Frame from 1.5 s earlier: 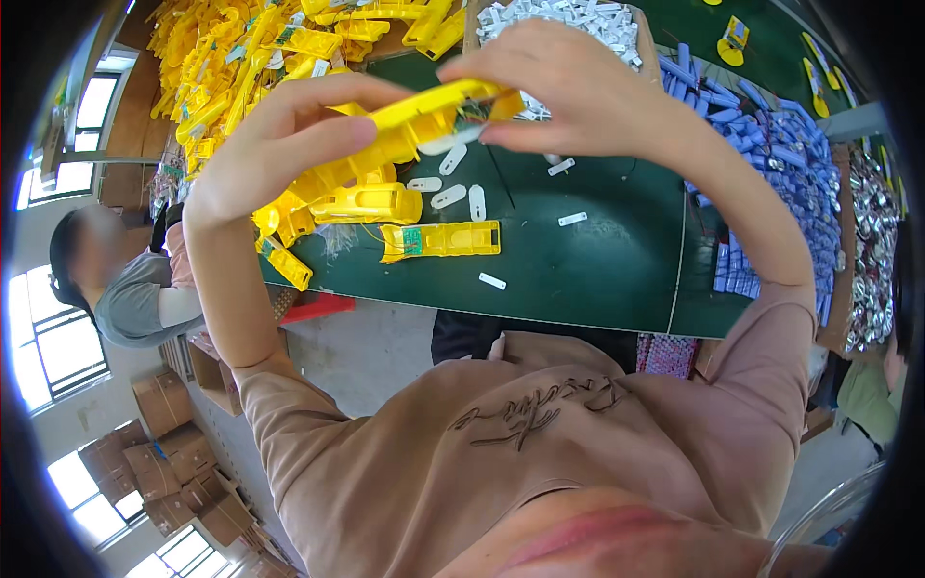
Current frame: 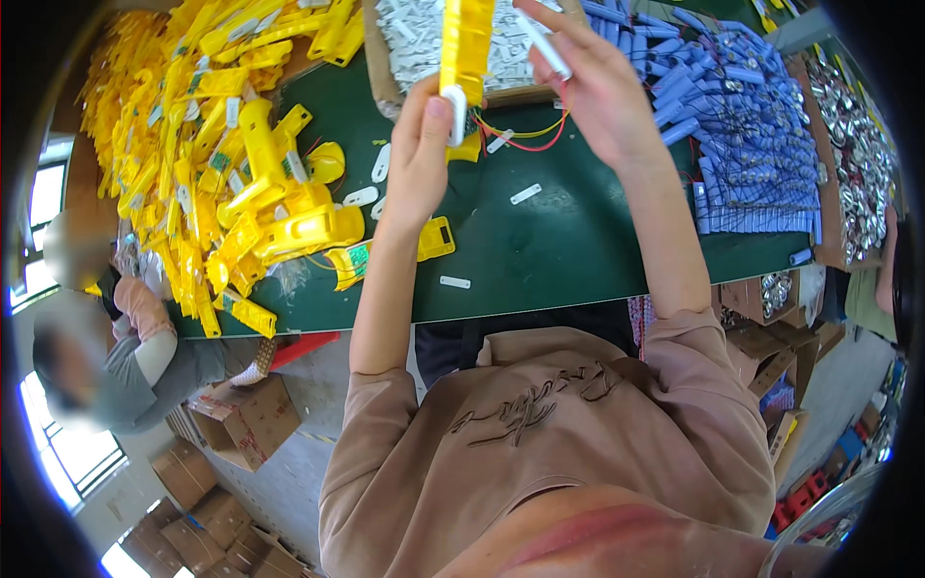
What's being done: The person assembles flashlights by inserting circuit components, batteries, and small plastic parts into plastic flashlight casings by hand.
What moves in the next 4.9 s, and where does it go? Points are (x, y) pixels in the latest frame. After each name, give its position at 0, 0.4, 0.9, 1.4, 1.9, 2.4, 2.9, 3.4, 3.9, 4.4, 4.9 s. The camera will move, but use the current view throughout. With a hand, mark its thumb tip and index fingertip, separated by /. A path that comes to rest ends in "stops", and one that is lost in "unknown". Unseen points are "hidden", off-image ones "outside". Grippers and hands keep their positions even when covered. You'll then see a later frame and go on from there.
yellow flashlight casing with circuit board and wires: (464, 69) (523, 100) (546, 125) (512, 132) (512, 111) (484, 80) (443, 85) (423, 80) (488, 97) stops
blue cylindrical battery with wires: hidden hidden hidden hidden hidden hidden hidden hidden hidden (641, 125) (625, 151)
small white plastic strip: (543, 46) (557, 64) (558, 63) hidden hidden hidden hidden hidden hidden hidden hidden
left hand: (439, 97)/(460, 80) (501, 130)/(499, 115) (520, 161)/(519, 134) (452, 136)/(507, 136) (463, 120)/(494, 90) (451, 116)/(453, 78) (418, 113)/(429, 85) (430, 112)/(419, 84) (493, 136)/(493, 104) (497, 139)/(499, 101) (497, 138)/(504, 111)
right hand: (554, 35)/(518, 17) (567, 50)/(549, 29) (592, 47)/(577, 28) (541, 78)/(536, 54) (516, 87)/(518, 30) (498, 102)/(499, 99) (466, 141)/(479, 134) (475, 152)/(468, 132) (661, 115)/(672, 96) (644, 131)/(651, 119) (613, 154)/(625, 131)

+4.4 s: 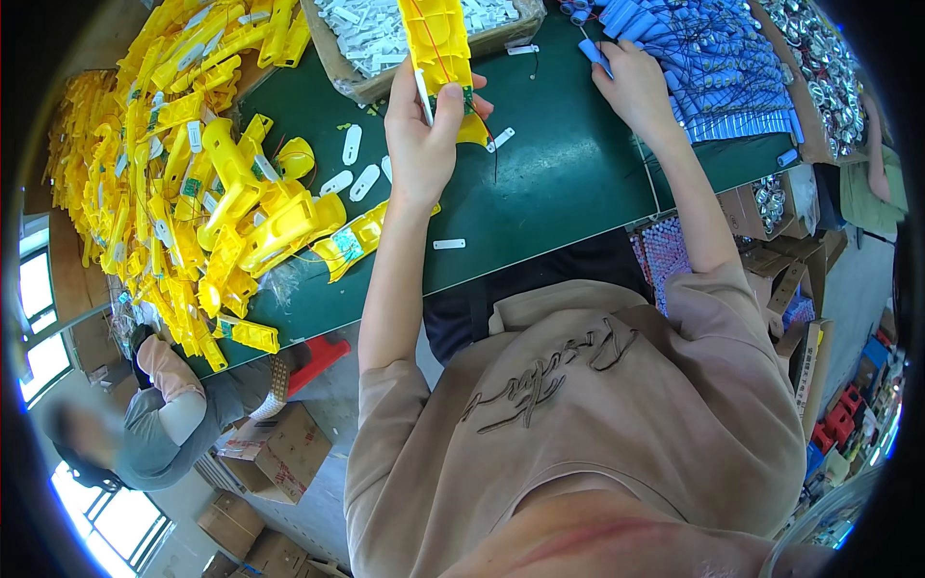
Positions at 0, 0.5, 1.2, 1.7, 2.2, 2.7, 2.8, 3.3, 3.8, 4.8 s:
yellow flashlight casing with circuit board and wires: (441, 58) (442, 52) (456, 61) (461, 72) (442, 75) (429, 74) (429, 76) (400, 74) (409, 68) (460, 63)
blue cylindrical battery with wires: (594, 55) (585, 81) (569, 100) (475, 54) (449, 52) (433, 49) (431, 51) (384, 50) (399, 44) (472, 62)
small white plastic insert: hidden hidden hidden hidden hidden hidden hidden hidden outside (476, 1)
left hand: (453, 86)/(447, 52) (453, 85)/(454, 60) (468, 91)/(459, 56) (481, 99)/(461, 61) (467, 95)/(443, 68) (446, 84)/(448, 73) (446, 84)/(448, 75) (400, 76)/(411, 70) (418, 77)/(422, 67) (476, 108)/(448, 64)
right hand: (598, 60)/(602, 47) (574, 88)/(580, 63) (562, 94)/(554, 71) (472, 33)/(480, 13) (444, 38)/(449, 1) (428, 40)/outside (420, 47)/outside outside (483, 1)/(483, 0) (490, 6)/outside

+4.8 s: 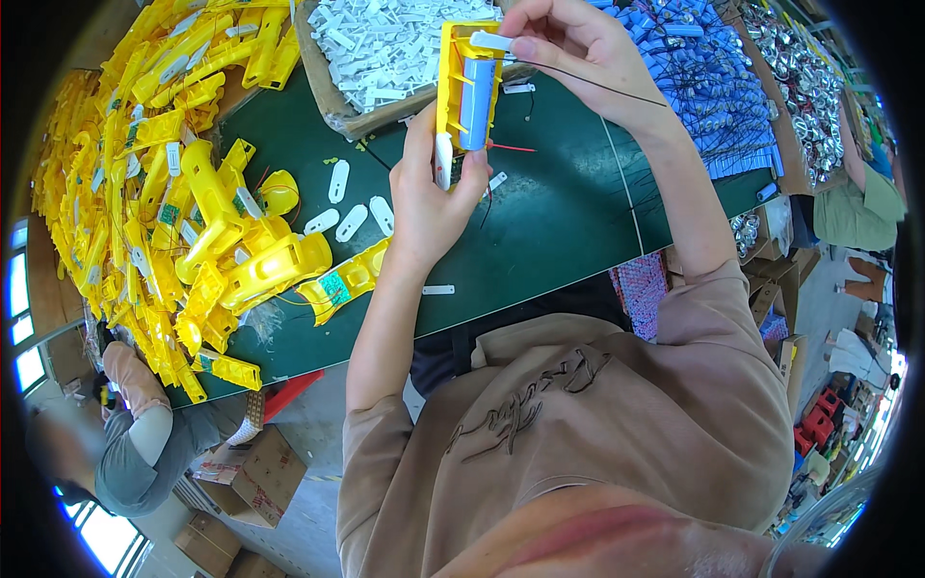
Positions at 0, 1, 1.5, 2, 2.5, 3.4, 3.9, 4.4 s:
yellow flashlight casing with circuit board and wires: (462, 104) (470, 113) (466, 113) (474, 112) (469, 111) (455, 111) (480, 80) (478, 97)
blue cylindrical battery with wires: (476, 104) (471, 108) (475, 108) (487, 123) (476, 109) (462, 101) (494, 94) (490, 112)
small white plastic insert: (491, 42) (478, 33) (480, 35) (500, 43) (485, 39) (462, 42) hidden hidden
left hand: (475, 153)/(449, 103) (479, 157)/(475, 113) (477, 158)/(460, 109) (469, 159)/(450, 111) (477, 154)/(462, 110) (461, 143)/(447, 109) (464, 149)/(456, 77) (451, 166)/(452, 82)
right hand: (506, 50)/(502, 35) (508, 51)/(477, 25) (506, 47)/(488, 27) (516, 60)/(493, 44) (503, 57)/(504, 33) (500, 88)/(485, 46) (511, 89)/(451, 54) (500, 95)/(437, 55)

